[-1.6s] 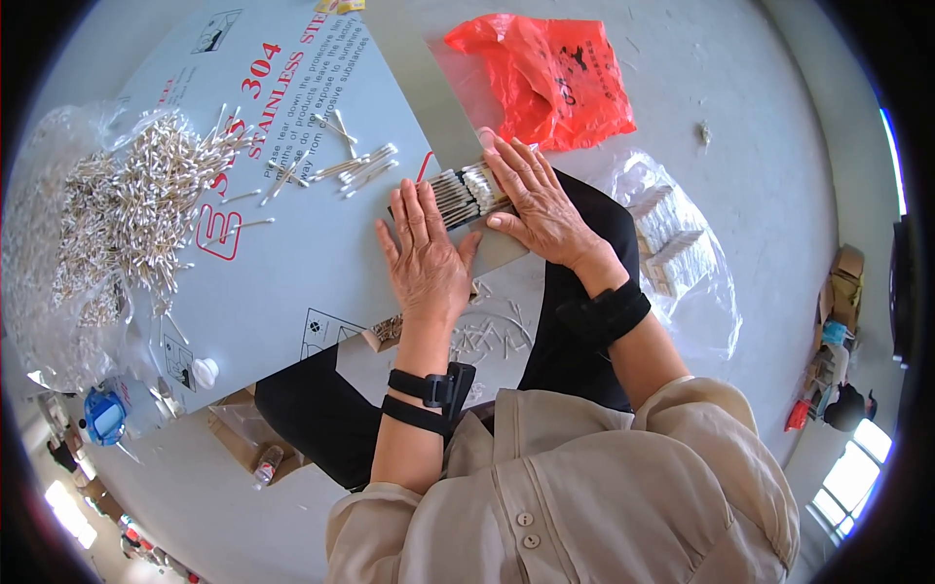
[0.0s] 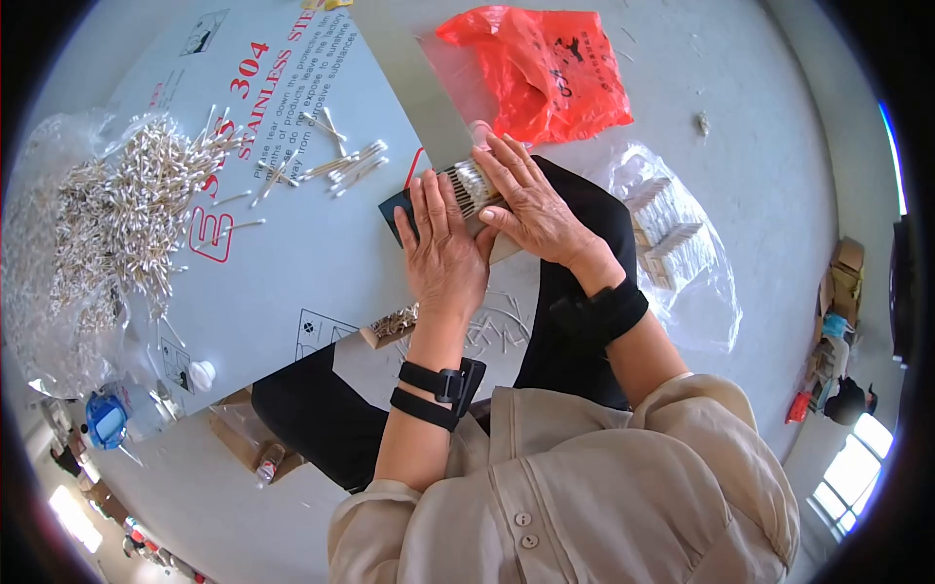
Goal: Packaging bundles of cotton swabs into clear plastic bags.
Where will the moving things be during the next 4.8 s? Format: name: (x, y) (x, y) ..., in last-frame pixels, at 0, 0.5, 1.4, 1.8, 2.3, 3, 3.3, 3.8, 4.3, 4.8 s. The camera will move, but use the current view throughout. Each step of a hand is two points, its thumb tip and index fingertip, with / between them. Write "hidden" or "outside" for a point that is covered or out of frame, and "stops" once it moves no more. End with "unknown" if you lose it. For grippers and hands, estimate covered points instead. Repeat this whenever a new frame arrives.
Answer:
bundle of cotton swabs: (462, 191) (450, 195) (449, 196) (444, 194) (454, 191) (451, 192) (455, 190) (467, 186) (500, 172) (511, 166)
small clear bag with yellow label: (488, 177) (493, 175) (491, 180) (487, 180) (488, 179) (492, 176) (496, 174) (498, 175) (507, 171) (511, 166)
right hand: (476, 219)/(480, 151) (519, 157)/(515, 153) (509, 149)/(495, 147) (508, 151)/(493, 150) (509, 149)/(493, 151) (496, 165)/(500, 164) (496, 169)/(500, 165) (482, 173)/(488, 162) (480, 174)/(484, 160) (484, 167)/(491, 151)

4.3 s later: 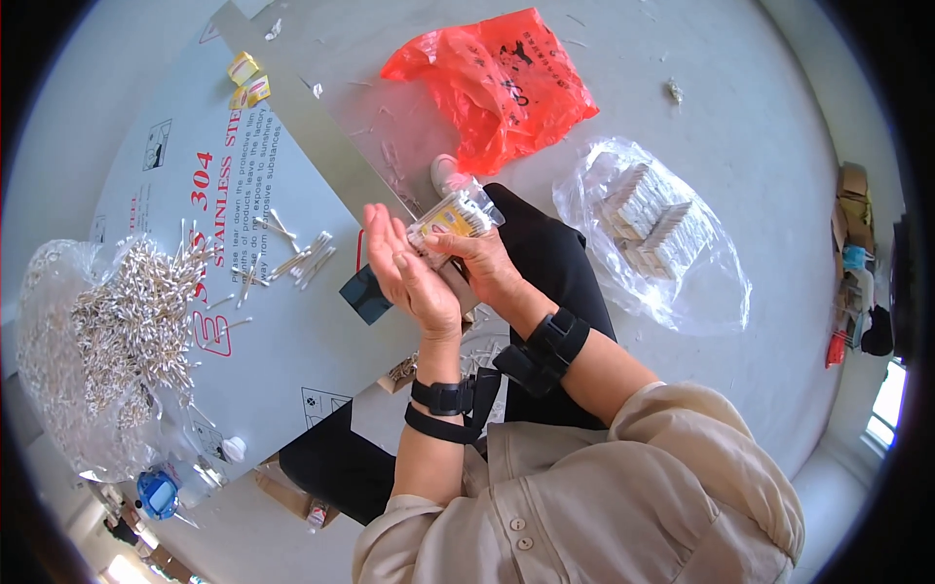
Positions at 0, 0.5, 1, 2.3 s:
bundle of cotton swabs: (446, 228) (456, 218) (460, 213) (461, 210)
left hand: (393, 255)/(374, 211) (410, 264)/(391, 212) (405, 258)/(395, 207) (413, 251)/(394, 221)
right hand: (430, 232)/(435, 213) (432, 224)/(440, 201) (427, 226)/(436, 208) (437, 209)/(440, 199)

